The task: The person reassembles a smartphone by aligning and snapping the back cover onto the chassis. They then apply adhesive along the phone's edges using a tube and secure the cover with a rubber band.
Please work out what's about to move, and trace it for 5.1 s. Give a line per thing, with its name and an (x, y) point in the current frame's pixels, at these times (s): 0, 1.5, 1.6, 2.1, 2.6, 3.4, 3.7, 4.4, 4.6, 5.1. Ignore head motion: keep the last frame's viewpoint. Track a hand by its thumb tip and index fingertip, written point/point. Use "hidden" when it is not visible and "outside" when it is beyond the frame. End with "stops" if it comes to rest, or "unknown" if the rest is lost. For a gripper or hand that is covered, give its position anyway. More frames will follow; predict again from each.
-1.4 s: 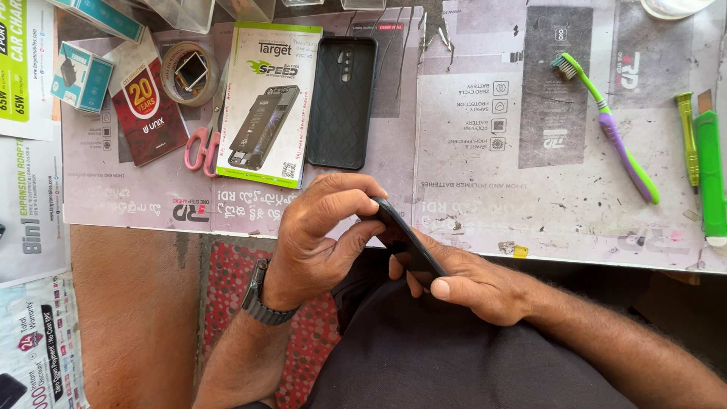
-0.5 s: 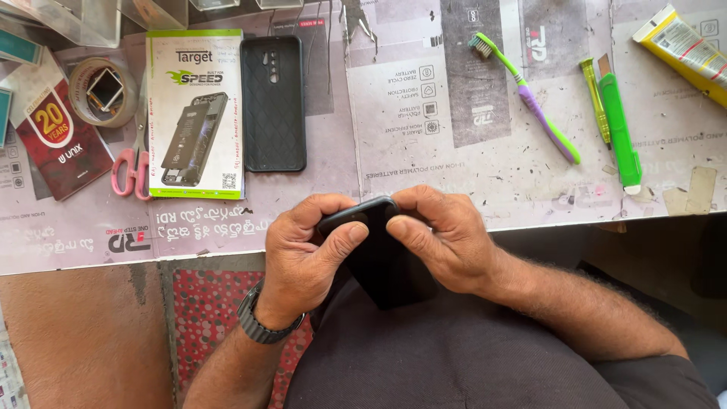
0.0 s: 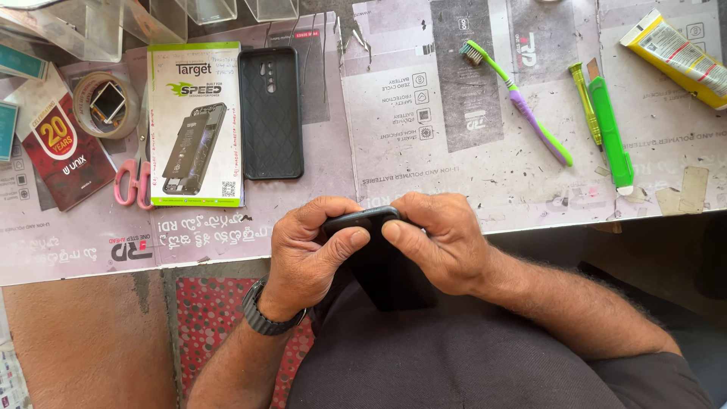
black smartphone: (381, 257) (372, 233) stops
left hand: (362, 237)/(362, 218) (348, 218)/(331, 197) (348, 219)/(331, 198) (346, 232)/(329, 191) (343, 229)/(325, 202) stops
right hand: (386, 231)/(385, 232) (399, 284)/(359, 217) (400, 284)/(359, 219) (405, 284)/(349, 222) stops

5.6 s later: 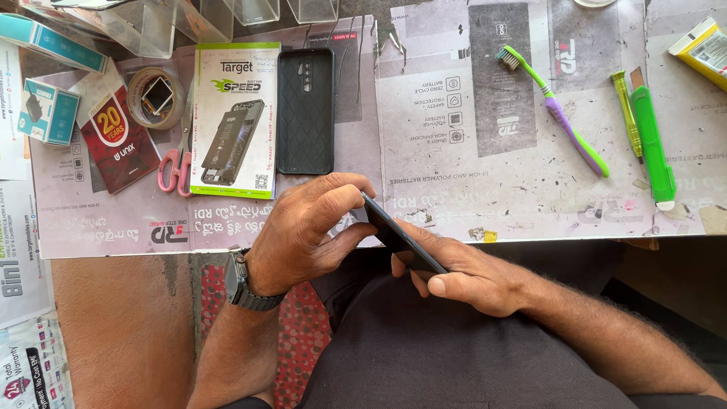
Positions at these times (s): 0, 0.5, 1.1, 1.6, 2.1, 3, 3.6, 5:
black smartphone: (402, 236) (402, 230) (408, 199) (460, 178) (454, 178) (451, 173) (451, 173) (435, 170)
yellow adhesive tube: (708, 58) (708, 58) (708, 58) outside (664, 129) (695, 198) (716, 189) (648, 170)
small white tube cap: hidden hidden hidden hidden (531, 163) (550, 161) (556, 171) hidden
left hand: (378, 232)/(361, 201) (383, 224)/(365, 150) (412, 177)/(440, 160) (469, 156)/(466, 152) (467, 161)/(444, 132) (539, 156)/(519, 174) (560, 178)/(540, 171) (436, 163)/(464, 138)
right hand: (434, 284)/(380, 234) (449, 278)/(392, 235) outside outside (642, 147)/(623, 126) (622, 184)/(641, 154) (656, 179)/(670, 152) (656, 173)/(652, 134)

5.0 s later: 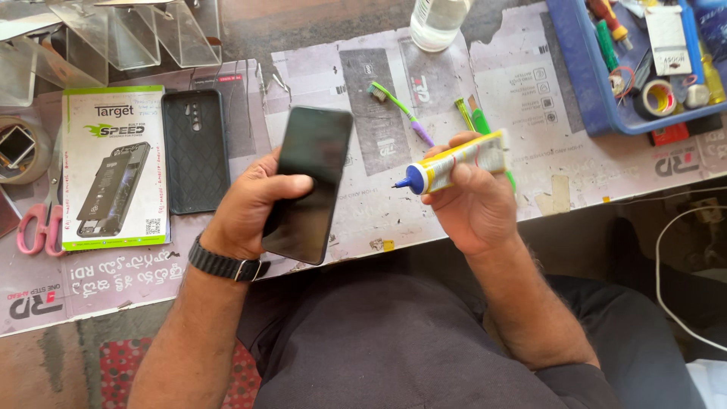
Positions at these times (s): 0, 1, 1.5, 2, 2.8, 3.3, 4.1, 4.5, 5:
black smartphone: (308, 185) (326, 197) (323, 201) (325, 200) (331, 203) (323, 204) stops
yellow adhesive tube: (457, 162) (397, 107) (377, 101) (366, 109) (375, 69) (338, 56) (344, 54) (343, 50) (331, 33)
left hand: (308, 178)/(329, 154) (324, 217)/(336, 146) (328, 213)/(334, 138) (326, 207)/(335, 140) (330, 212)/(336, 143) (324, 214)/(333, 141) (323, 219)/(332, 150) stops
right hand: (464, 167)/(457, 140) (395, 123)/(399, 100) (374, 131)/(386, 97) (365, 136)/(374, 98) (402, 65)/(378, 73) (356, 38)/(334, 60) (357, 33)/(339, 44) (343, 57)/(329, 40) (357, 5)/(342, 68)

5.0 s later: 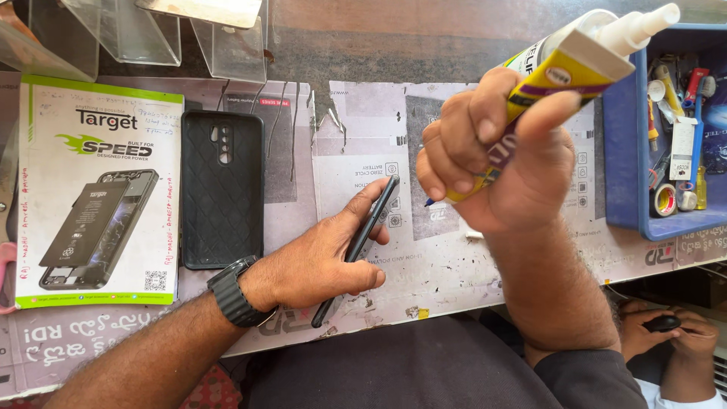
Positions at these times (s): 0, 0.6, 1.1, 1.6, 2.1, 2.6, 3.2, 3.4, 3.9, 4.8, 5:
yellow adhesive tube: (528, 119) (548, 136) (478, 141) (470, 138) (465, 146) (460, 150) (463, 147) (468, 142) (470, 141) (466, 146) (473, 139)
right hand: (581, 100)/(492, 144) (642, 130)/(522, 160) (564, 93)/(473, 153) (550, 87)/(472, 142) (542, 95)/(462, 154) (529, 111)/(453, 166) (531, 115)/(458, 158) (543, 104)/(463, 151) (546, 97)/(461, 150) (530, 113)/(456, 157) (548, 96)/(463, 146)

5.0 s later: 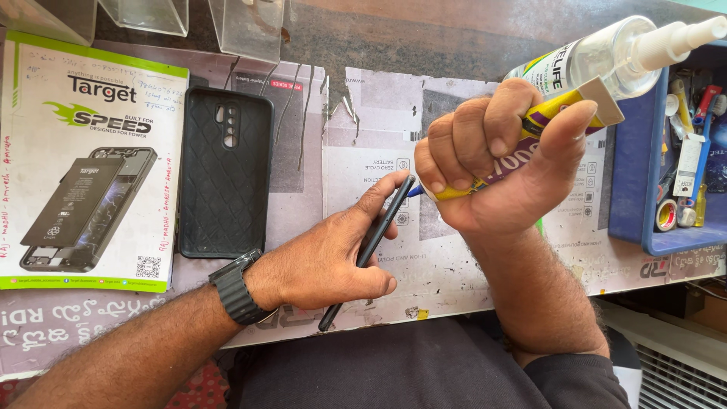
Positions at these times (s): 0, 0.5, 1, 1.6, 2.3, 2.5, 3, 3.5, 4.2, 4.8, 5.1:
black smartphone: (367, 252) (368, 253) (370, 251) (370, 254) (368, 253) (368, 253) (368, 251) (370, 253) (380, 243) (387, 235) (387, 235)
yellow adhesive tube: (520, 143) (527, 141) (533, 139) (540, 130) (543, 126) (542, 124) (555, 134) (569, 144) (590, 165) (582, 159) (588, 166)
left hand: (383, 285)/(396, 169) (386, 287)/(400, 170) (390, 285)/(403, 167) (385, 287)/(406, 168) (383, 287)/(406, 166) (386, 287)/(407, 166) (380, 285)/(406, 167) (379, 289)/(418, 171) (385, 290)/(428, 174) (389, 282)/(426, 167) (391, 277)/(425, 166)
right hand: (614, 107)/(507, 150) (617, 113)/(514, 147) (624, 111)/(516, 149) (632, 102)/(523, 144) (632, 97)/(523, 140) (633, 95)/(524, 139) unknown

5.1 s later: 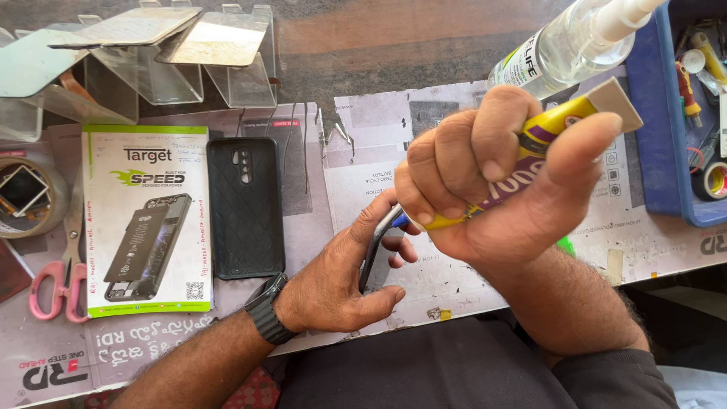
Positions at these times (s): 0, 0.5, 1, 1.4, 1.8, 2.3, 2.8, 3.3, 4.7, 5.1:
yellow adhesive tube: (523, 158) (526, 193) (521, 192) (524, 185) (522, 190) (523, 178) (524, 172) (522, 171) (522, 155) (524, 159)
left hand: (394, 294)/(403, 185) (401, 280)/(404, 189) (400, 281)/(405, 189) (398, 280)/(403, 189) (399, 281)/(405, 190) (398, 278)/(403, 190) (396, 281)/(403, 191) stops
right hand: (640, 121)/(503, 178) (657, 156)/(513, 213) (650, 155)/(507, 211) (647, 148)/(512, 206) (651, 156)/(511, 212) (648, 144)/(511, 202) (647, 135)/(511, 193) (643, 135)/(510, 191) (638, 117)/(511, 172) (641, 120)/(511, 176)

